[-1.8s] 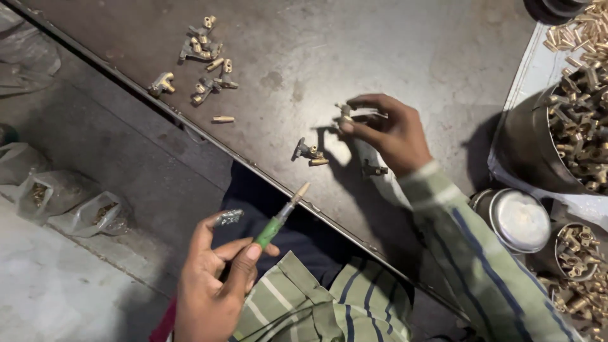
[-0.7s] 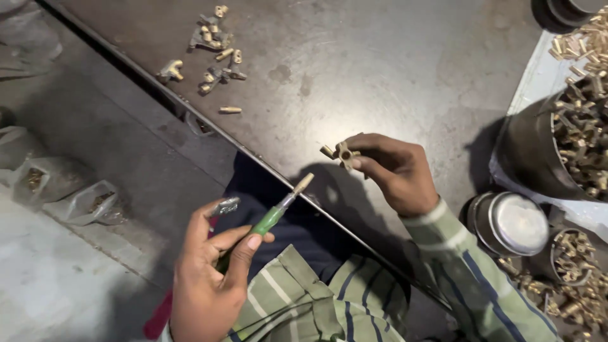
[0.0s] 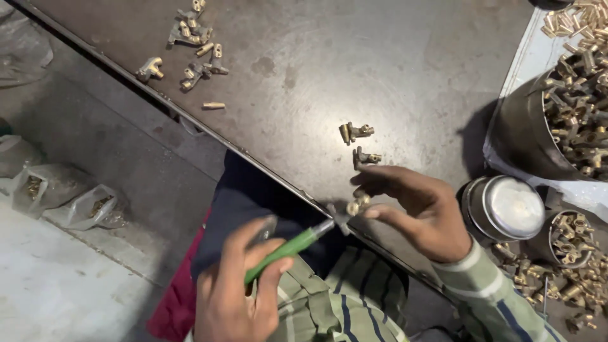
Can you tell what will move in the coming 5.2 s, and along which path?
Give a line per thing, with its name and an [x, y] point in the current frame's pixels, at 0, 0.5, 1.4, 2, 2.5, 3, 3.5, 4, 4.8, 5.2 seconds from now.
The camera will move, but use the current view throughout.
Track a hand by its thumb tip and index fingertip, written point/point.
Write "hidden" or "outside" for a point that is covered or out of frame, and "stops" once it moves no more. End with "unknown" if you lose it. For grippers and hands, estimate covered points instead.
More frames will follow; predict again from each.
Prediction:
green-handled lapping tool: [290, 248] [308, 240] [340, 252] [424, 305] [425, 308] [429, 306] [413, 280] [326, 225] [339, 238] [355, 243]
brass valve body: [349, 210] [353, 218] [362, 238] hidden hidden hidden hidden [417, 195] [414, 212] [405, 210]
tapered brass plug: hidden hidden [380, 205] [376, 227] [377, 234] [378, 229] [380, 203] [390, 190] hidden hidden
left hand: [284, 252]/[265, 218] [300, 251]/[289, 219] [329, 258]/[324, 216] [347, 264]/[362, 212] [343, 259]/[375, 217] [344, 261]/[377, 219] [352, 259]/[368, 210] [309, 236]/[296, 213] [310, 241]/[304, 207] [322, 244]/[324, 212]
right hand: [366, 208]/[361, 175] [360, 227]/[353, 205] [384, 234]/[363, 216] [402, 266]/[387, 237] [402, 270]/[386, 244] [406, 265]/[388, 241] [406, 241]/[381, 223] [440, 188]/[416, 173] [424, 211]/[411, 189] [415, 212]/[406, 196]

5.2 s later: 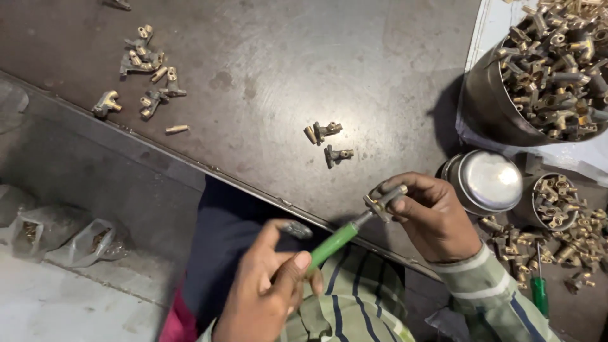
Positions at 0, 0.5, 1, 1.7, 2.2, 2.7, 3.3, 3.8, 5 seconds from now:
green-handled lapping tool: [332, 244] [333, 238] [326, 247] [328, 247] [329, 242] [302, 234] [253, 237] [315, 221] [287, 264]
brass valve body: [384, 200] [380, 195] [390, 205] [433, 175] [419, 190] hidden hidden hidden hidden
brass valve body: [327, 130] [327, 130] [327, 130] [327, 130] [327, 130] [327, 130] [327, 144] [359, 185] [324, 224]
tapered brass plug: hidden hidden hidden [392, 205] [404, 188] hidden hidden hidden hidden
left hand: [299, 250]/[296, 218] [313, 256]/[305, 226] [314, 253]/[296, 218] [313, 259]/[295, 215] [314, 255]/[289, 211] [291, 247]/[268, 208] [246, 253]/[221, 225] [294, 248]/[292, 210] [263, 276]/[256, 251]
right hand: [394, 201]/[384, 187] [394, 194]/[384, 185] [406, 203]/[386, 185] [458, 179]/[441, 166] [445, 193]/[435, 179] unknown

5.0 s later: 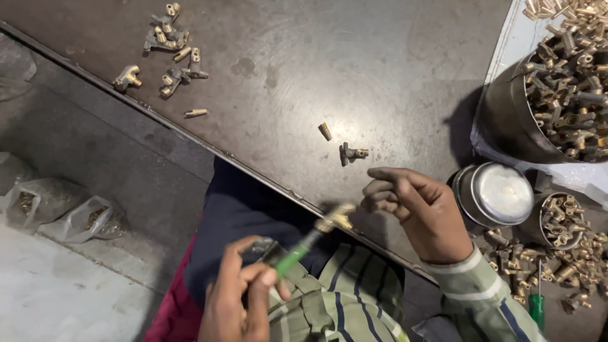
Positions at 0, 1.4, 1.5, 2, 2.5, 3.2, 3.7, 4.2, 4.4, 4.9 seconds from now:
green-handled lapping tool: [294, 256] [314, 241] [315, 243] [317, 262] [313, 256] [314, 249] [317, 255] [320, 256] [322, 257] [309, 245]
brass valve body: [335, 219] [394, 227] [396, 230] [395, 236] [403, 197] [398, 205] [390, 207] [386, 210] [381, 217] [354, 213]
left hand: [268, 265]/[263, 240] [287, 253]/[281, 233] [284, 254]/[278, 235] [294, 262]/[298, 227] [290, 260]/[293, 225] [294, 262]/[280, 226] [292, 259]/[284, 226] [302, 271]/[286, 229] [304, 274]/[290, 231] [290, 256]/[285, 223]
right hand: [398, 190]/[373, 179] [388, 221]/[377, 206] [387, 223]/[377, 209] [387, 217]/[373, 215] [426, 184]/[398, 172] [413, 193]/[388, 183] [409, 194]/[385, 185] [400, 198]/[380, 191] [393, 202]/[375, 194] [379, 204]/[366, 191]

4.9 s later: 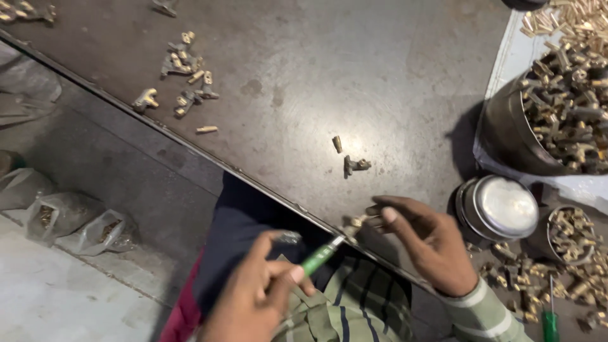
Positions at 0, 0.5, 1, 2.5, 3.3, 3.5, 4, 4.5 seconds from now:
green-handled lapping tool: [317, 258] [273, 183] [289, 221] [311, 242] [313, 264] [315, 265] [331, 269] [435, 307]
brass valve body: [356, 165] [356, 165] [352, 150] [353, 213] [360, 237] [363, 240] [423, 216] hidden
tapered brass plug: [337, 143] [337, 143] hidden hidden hidden hidden [366, 226] [385, 222]
left hand: [298, 269]/[294, 238] [269, 206]/[247, 176] [279, 241]/[260, 205] [303, 259]/[295, 221] [307, 276]/[294, 245] [308, 276]/[297, 249] [317, 274]/[310, 237] [341, 283]/[331, 223]
right hand: [384, 219]/[372, 206] [385, 195]/[386, 179] [345, 148]/[352, 139] [363, 217]/[360, 204] [368, 250]/[361, 224] [370, 251]/[363, 226] [418, 220]/[404, 199] [414, 262]/[401, 235]

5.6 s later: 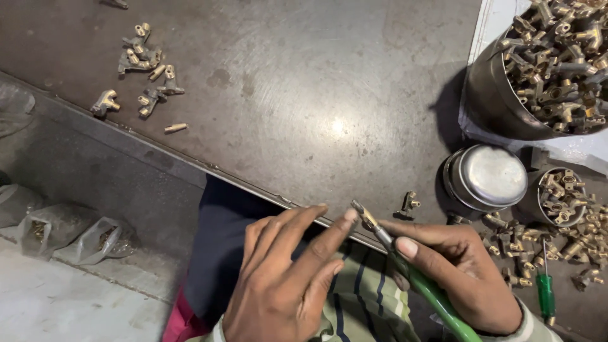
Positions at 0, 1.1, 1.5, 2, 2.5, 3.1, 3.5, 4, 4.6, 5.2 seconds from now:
green-handled lapping tool: [421, 283] [319, 230] [319, 233] [334, 243] [341, 227] [336, 222] [338, 244] [332, 239] [326, 246] [339, 227]
brass valve body: hidden [389, 187] [395, 192] [387, 190] [392, 191] [390, 192] [456, 156] [398, 201] [382, 208] outside
tapered brass plug: [364, 214] hidden hidden hidden hidden hidden [396, 197] hidden hidden hidden
left hand: [335, 264]/[349, 213] [293, 243]/[297, 219] [297, 241]/[284, 211] [313, 253]/[309, 218] [326, 249]/[314, 214] [312, 244]/[308, 222] [316, 249]/[307, 206] [318, 249]/[306, 211] [302, 260]/[290, 215] [319, 244]/[303, 193]
right hand: [405, 246]/[382, 226] [406, 187]/[386, 165] [404, 195]/[389, 173] [403, 193]/[389, 181] [406, 188]/[395, 181] [422, 186]/[395, 174] [461, 177]/[448, 169] [419, 195]/[401, 174] [395, 210]/[385, 192] outside

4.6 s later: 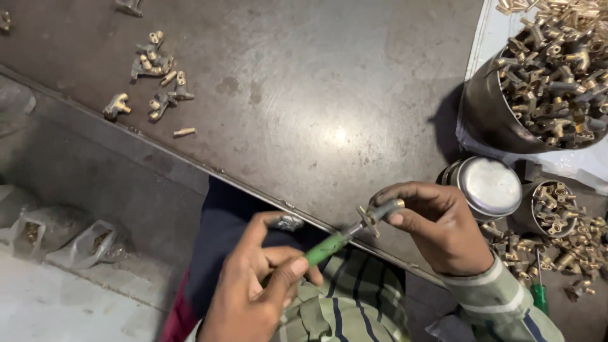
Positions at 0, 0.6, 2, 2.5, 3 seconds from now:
green-handled lapping tool: [324, 249] [338, 231] [292, 233] [313, 248] [324, 252]
brass valve body: [379, 214] outside hidden hidden hidden
brass valve body: [409, 212] [409, 212] [409, 212] [409, 212] [391, 217]
tapered brass plug: hidden hidden [350, 193] [367, 209] [371, 220]
left hand: [301, 262]/[290, 218] [318, 247]/[303, 197] [279, 250]/[267, 222] [294, 261]/[284, 223] [308, 267]/[304, 233]
right hand: [393, 216]/[383, 198] outside [359, 202]/[349, 185] [427, 211]/[413, 192] [403, 224]/[394, 207]

